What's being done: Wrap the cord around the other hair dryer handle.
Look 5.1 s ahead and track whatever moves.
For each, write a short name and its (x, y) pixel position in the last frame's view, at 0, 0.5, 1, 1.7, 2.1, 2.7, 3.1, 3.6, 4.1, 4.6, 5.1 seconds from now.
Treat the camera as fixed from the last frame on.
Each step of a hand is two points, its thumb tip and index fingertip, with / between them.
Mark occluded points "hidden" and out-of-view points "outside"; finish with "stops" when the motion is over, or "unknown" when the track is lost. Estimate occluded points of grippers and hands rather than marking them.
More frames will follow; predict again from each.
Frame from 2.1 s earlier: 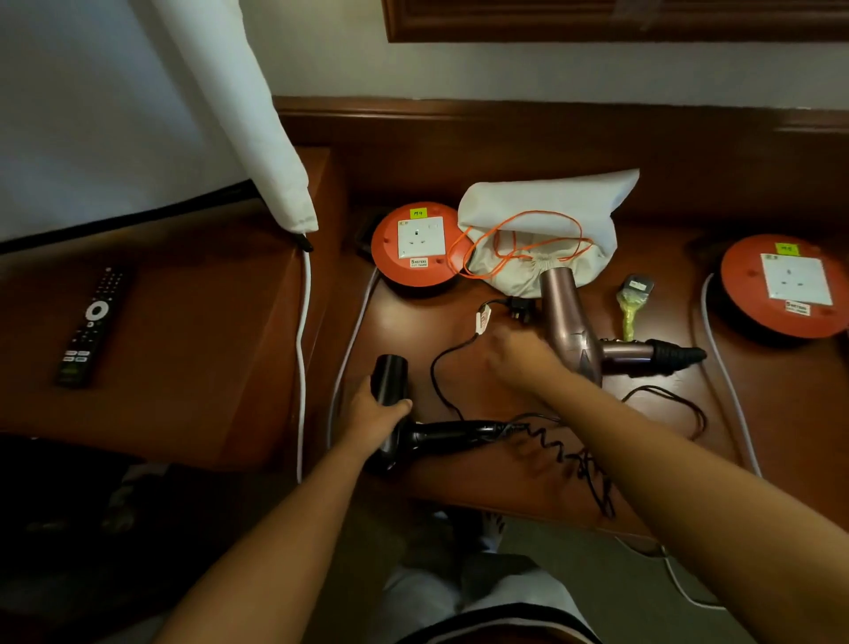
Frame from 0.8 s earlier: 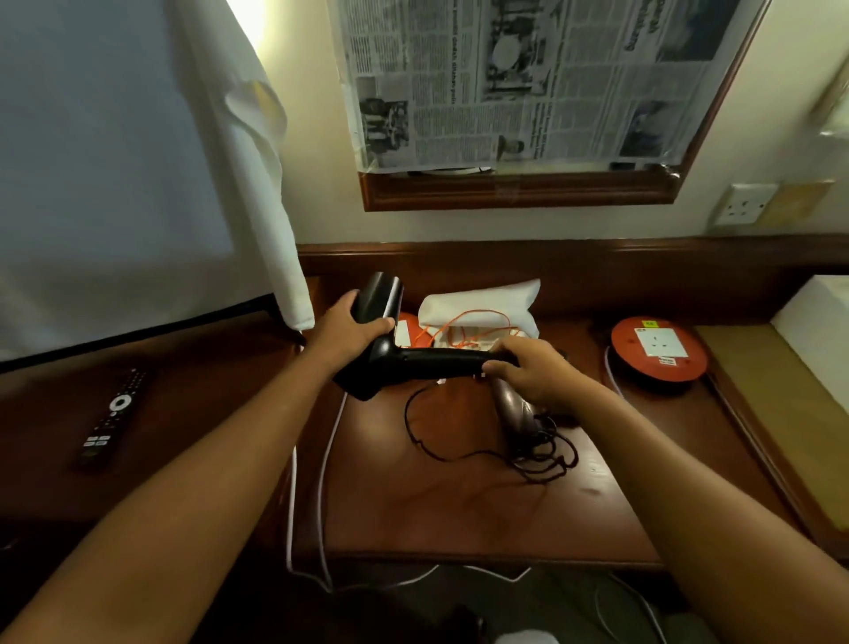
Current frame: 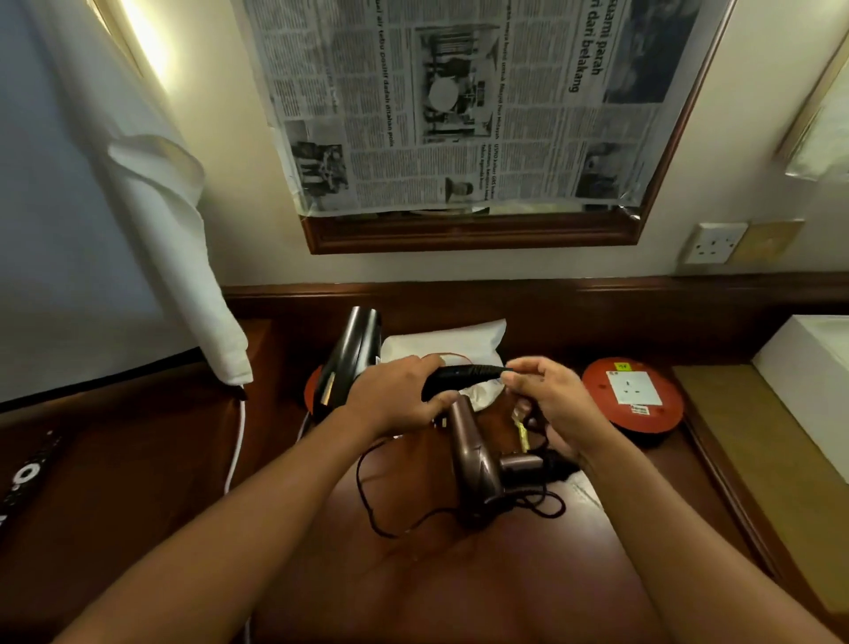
black hair dryer: (352, 372) (355, 347) (360, 321) (363, 303) (365, 303) (351, 324) (342, 313) (347, 304) (355, 299) (352, 293) (347, 316)
black power cord: (533, 438) (534, 411) (501, 378) (562, 403) (586, 398) (581, 430) (547, 461) (560, 467) (569, 417) (584, 420) (591, 453)
left hand: (455, 389)/(444, 363) (459, 354)/(431, 337) (460, 319)/(437, 324) (463, 336)/(438, 333) (474, 347)/(452, 336) (476, 340)/(440, 339) (465, 320)/(431, 322) (466, 319)/(432, 316) (465, 336)/(440, 329) (468, 344)/(440, 326) (476, 344)/(438, 330)
right hand: (502, 376)/(504, 370) (514, 361)/(502, 370) (499, 336)/(478, 353) (510, 331)/(510, 346) (534, 304)/(531, 315) (525, 328)/(519, 317) (519, 357)/(495, 342) (507, 355)/(475, 373) (508, 343)/(506, 365) (522, 306)/(519, 313) (528, 319)/(520, 316)

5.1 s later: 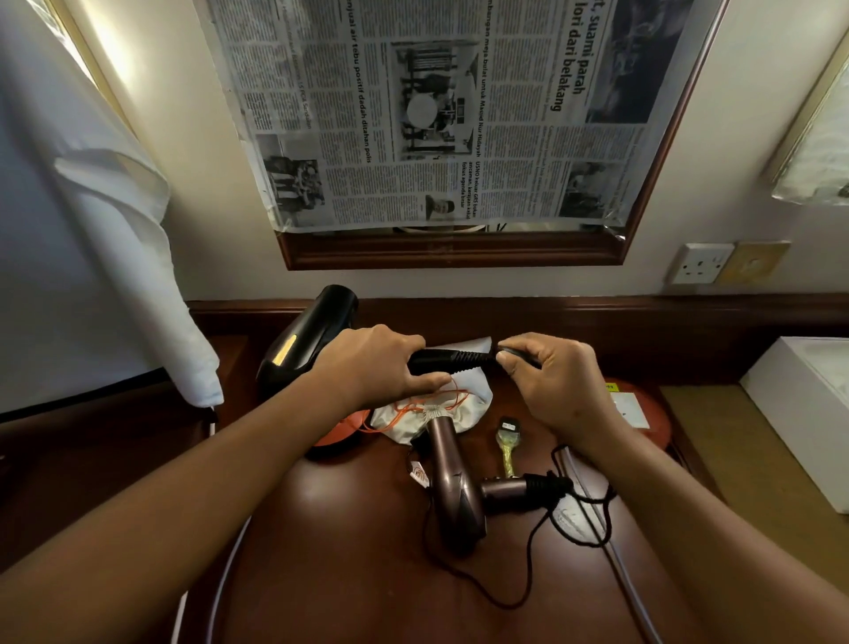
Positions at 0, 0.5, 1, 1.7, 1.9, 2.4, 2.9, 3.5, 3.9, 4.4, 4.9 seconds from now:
black hair dryer: (313, 343) (314, 347) (325, 341) (333, 337) (332, 336) (331, 336) (327, 344) (327, 358) (321, 357) (324, 354) (328, 347)
black power cord: (570, 491) (524, 532) (536, 532) (537, 532) (553, 515) (570, 460) (567, 437) (572, 450) (574, 501) (549, 544) (563, 536)
left hand: (449, 374)/(412, 356) (449, 367)/(410, 359) (458, 353)/(419, 348) (454, 363)/(422, 357) (455, 378)/(417, 363) (453, 397)/(424, 372) (453, 401)/(422, 377) (460, 401)/(427, 383) (460, 380)/(424, 361) (460, 367)/(422, 361) (460, 362)/(421, 362)
right hand: (503, 349)/(496, 346) (501, 397)/(480, 398) (504, 391)/(481, 409) (501, 410)/(501, 422) (507, 395)/(504, 407) (512, 349)/(511, 358) (506, 331)/(501, 336) (512, 339)/(508, 345) (508, 369)/(499, 355) (494, 417)/(477, 417) (498, 401)/(482, 439)

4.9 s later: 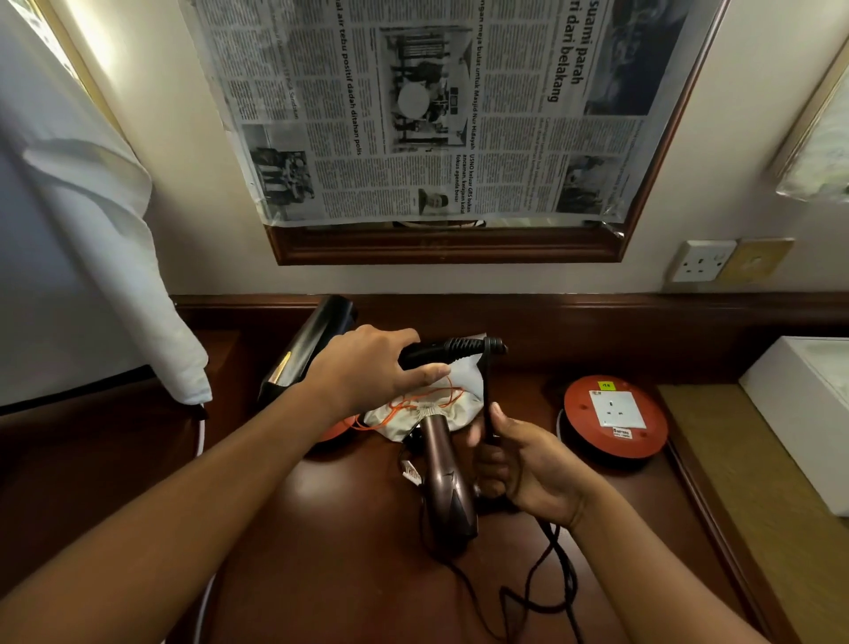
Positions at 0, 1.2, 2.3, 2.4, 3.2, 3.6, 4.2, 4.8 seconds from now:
black power cord: (550, 544) (567, 460) (492, 489) (492, 493) (518, 536) (540, 535) (559, 470) (542, 446)
left hand: (448, 364)/(409, 363) (450, 395)/(418, 373) (446, 379)/(404, 364) (443, 374)/(401, 364) (451, 366)/(411, 358) (456, 372)/(417, 362) (453, 406)/(427, 389) (456, 419)/(427, 398)
right hand: (488, 403)/(470, 443) (492, 330)/(497, 342) (476, 394)/(469, 404) (478, 387)/(474, 417) (462, 424)/(444, 464) (483, 409)/(453, 430) (514, 376)/(509, 377) (499, 361)/(490, 355)

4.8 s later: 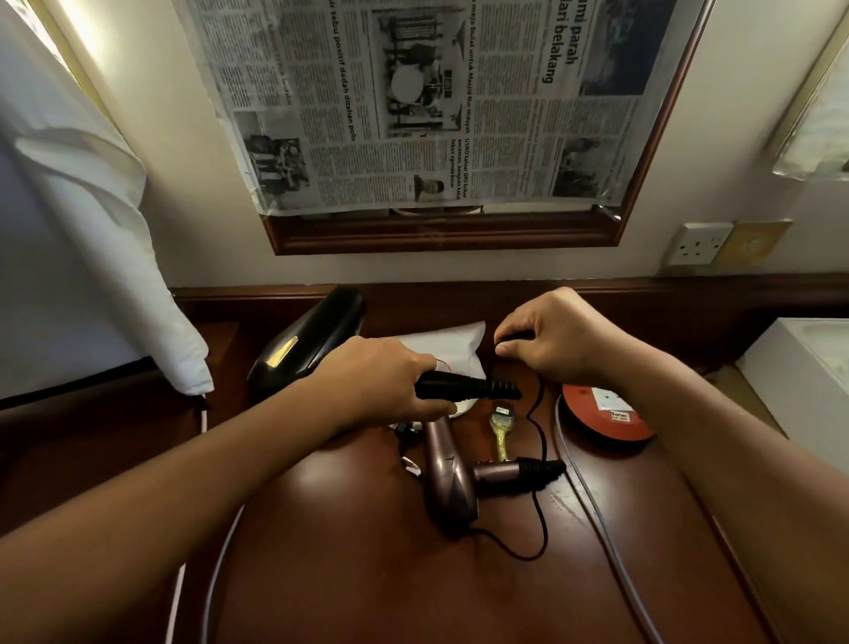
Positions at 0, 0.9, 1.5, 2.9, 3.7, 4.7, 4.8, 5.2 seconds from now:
black hair dryer: (314, 345) (302, 353) (295, 334) (303, 350) (303, 354) (304, 344) (302, 344) (312, 341)
black power cord: (539, 425) (504, 526) (467, 530) (622, 521) (617, 534) (528, 530) (522, 528) (512, 512)
left hand: (454, 401)/(425, 381) (452, 373)/(408, 356) (447, 347)/(406, 342) (439, 397)/(414, 379) (449, 380)/(411, 364) (450, 360)/(414, 346) (450, 359)/(414, 348) (459, 365)/(419, 356)
right hand: (496, 342)/(487, 337) (474, 399)/(470, 399) (479, 370)/(452, 416) (484, 347)/(483, 351) (483, 358)/(483, 367) (482, 394)/(478, 438) (486, 399)/(487, 434) (480, 410)/(472, 426)

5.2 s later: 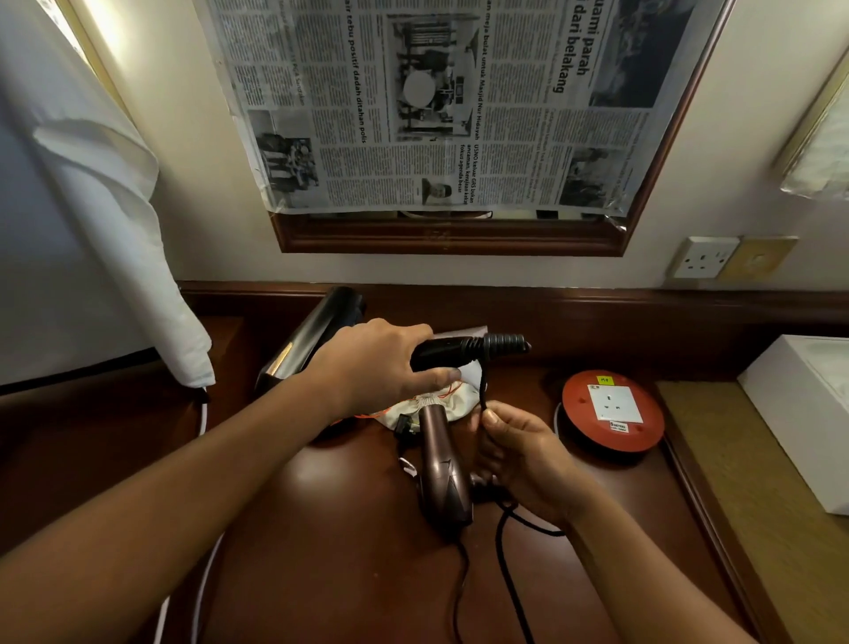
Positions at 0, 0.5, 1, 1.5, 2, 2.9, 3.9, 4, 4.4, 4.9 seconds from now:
black hair dryer: (314, 339) (320, 343) (312, 341) (303, 341) (308, 337) (301, 328) (249, 335) (246, 336) (249, 333) (281, 326)
black power cord: (507, 518) (536, 520) (596, 503) (571, 492) (550, 512) (481, 438) (416, 390) (417, 386) (526, 588) (624, 462)
left hand: (459, 369)/(420, 358) (460, 396)/(430, 380) (447, 407)/(426, 385) (446, 389)/(415, 372) (448, 363)/(414, 342) (443, 347)/(409, 336) (398, 369)/(361, 365) (392, 378)/(364, 370) (377, 404)/(365, 376) (404, 388)/(398, 361)
right hand: (479, 414)/(470, 430) (483, 377)/(470, 402) (491, 345)/(508, 348) (500, 343)/(505, 333) (498, 362)/(485, 379) (481, 382)/(463, 399) (404, 399)/(401, 426) (407, 389)/(398, 415) (430, 387)/(415, 389) (458, 331)/(454, 333)

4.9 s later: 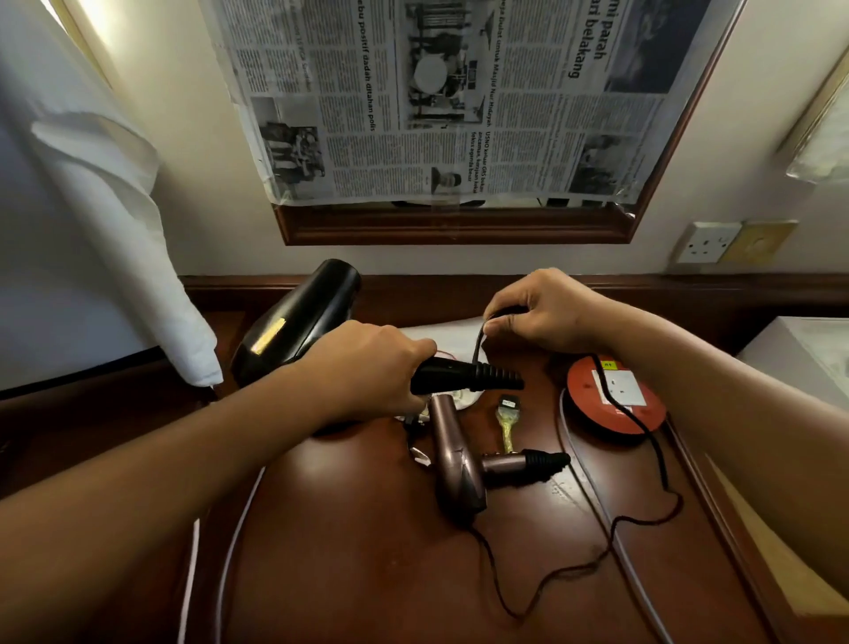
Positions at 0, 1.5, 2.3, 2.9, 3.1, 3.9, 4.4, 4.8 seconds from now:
black hair dryer: (305, 325) (351, 341) (382, 340) (371, 329) (367, 335) (356, 334) (363, 329) (368, 324)
black power cord: (657, 451) (594, 532) (585, 516) (616, 474) (629, 477) (626, 527) (577, 501) (541, 489)
left hand: (432, 384)/(423, 358) (487, 362)/(463, 342) (521, 366)/(498, 357) (513, 379)/(496, 357) (505, 390)/(489, 369) (485, 360)/(467, 344) (492, 353)/(473, 336) (501, 346)/(481, 330)
right hand: (484, 326)/(479, 327) (516, 389)/(497, 413) (549, 353)/(536, 380) (547, 351)/(537, 357) (535, 339)/(531, 340) (534, 350)/(512, 333) (524, 373)/(507, 390) (532, 374)/(520, 384)

